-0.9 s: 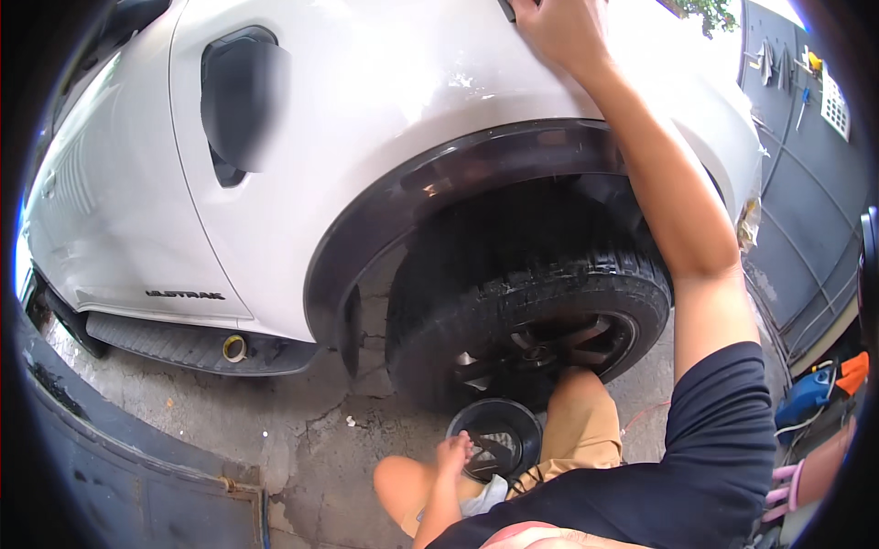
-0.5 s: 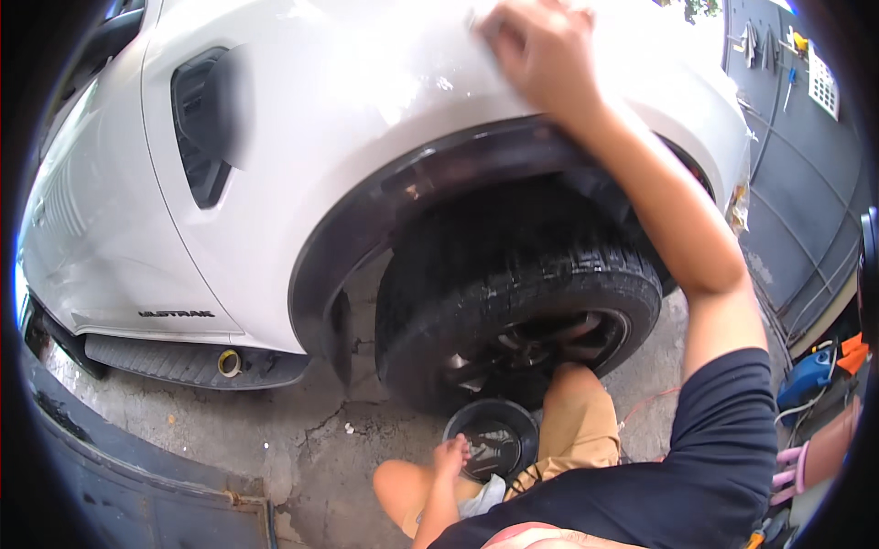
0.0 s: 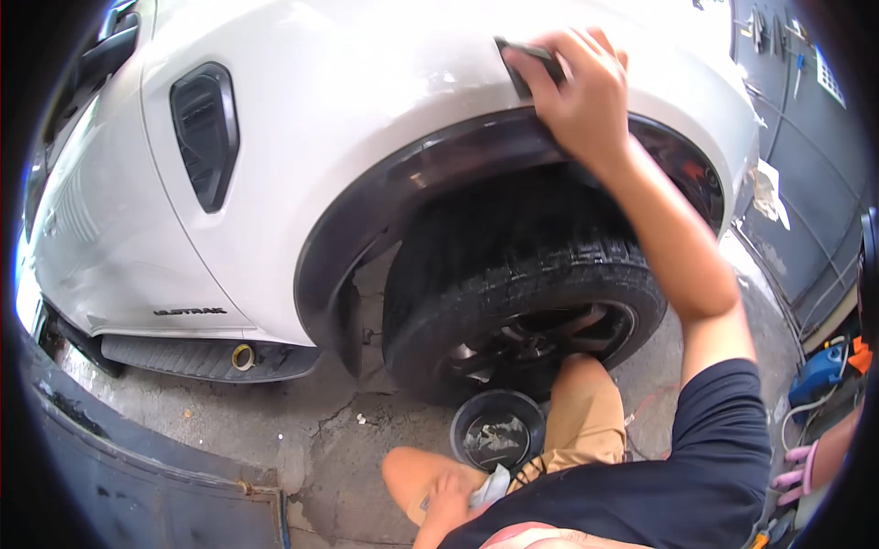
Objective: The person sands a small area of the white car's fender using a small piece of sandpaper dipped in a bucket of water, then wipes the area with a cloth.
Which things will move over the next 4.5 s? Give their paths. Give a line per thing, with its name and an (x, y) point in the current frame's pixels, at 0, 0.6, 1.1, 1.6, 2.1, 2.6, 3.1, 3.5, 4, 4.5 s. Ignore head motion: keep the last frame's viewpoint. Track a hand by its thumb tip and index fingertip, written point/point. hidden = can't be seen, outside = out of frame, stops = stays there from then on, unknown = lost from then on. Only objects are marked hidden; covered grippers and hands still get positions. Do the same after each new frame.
small dark sandpaper piece: (529, 66) (521, 354) (509, 429) (505, 426) hidden hidden hidden hidden hidden hidden
gray cloth: (490, 489) (294, 108) (443, 41) (334, 116) (629, 224) (605, 376) (671, 81) (360, 165) (375, 271) (439, 520)
left hand: (480, 492)/(469, 485) (264, 147)/(252, 138) (433, 30)/outside (368, 114)/(278, 98) (695, 265)/(689, 249) (483, 77)/outside (499, 312)/(490, 245) (360, 528)/(351, 525) outside outside
right hand: (510, 86)/(527, 86) (490, 460)/(481, 440) (508, 436)/(502, 421) (507, 434)/(502, 421) (642, 328)/(620, 296) (616, 385)/(592, 371) (612, 100)/(623, 87) (331, 176)/(275, 145) (284, 326)/(314, 301) (407, 498)/(425, 510)

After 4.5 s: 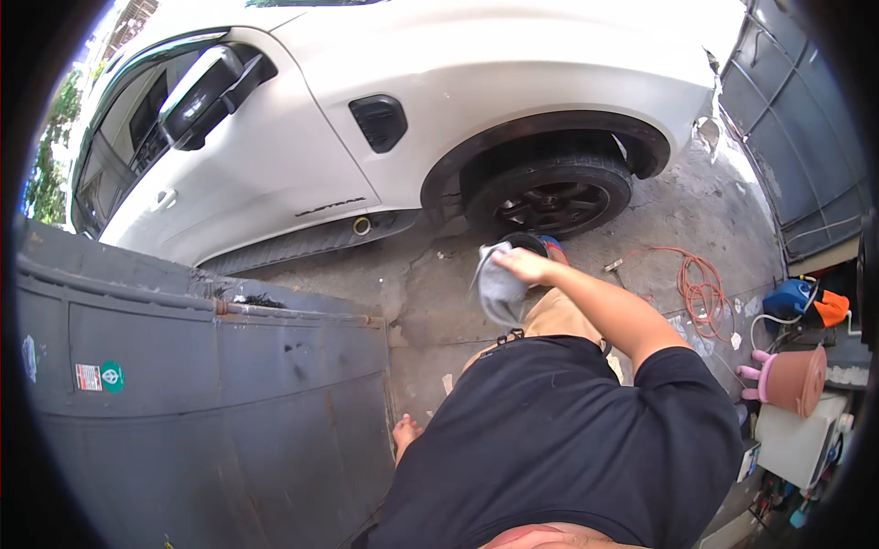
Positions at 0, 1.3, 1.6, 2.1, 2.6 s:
gray cloth: (500, 285) (601, 386) (706, 462) (709, 499) (776, 486)
left hand: (407, 416)/(410, 420) (588, 380)/(594, 390) (712, 471)/(712, 464) (730, 482)/(711, 492) (764, 504)/(761, 501)
right hand: (490, 261)/(495, 275) (630, 369)/(604, 394) (700, 457)/(720, 452) (708, 502)/(721, 493) (722, 523)/(726, 522)

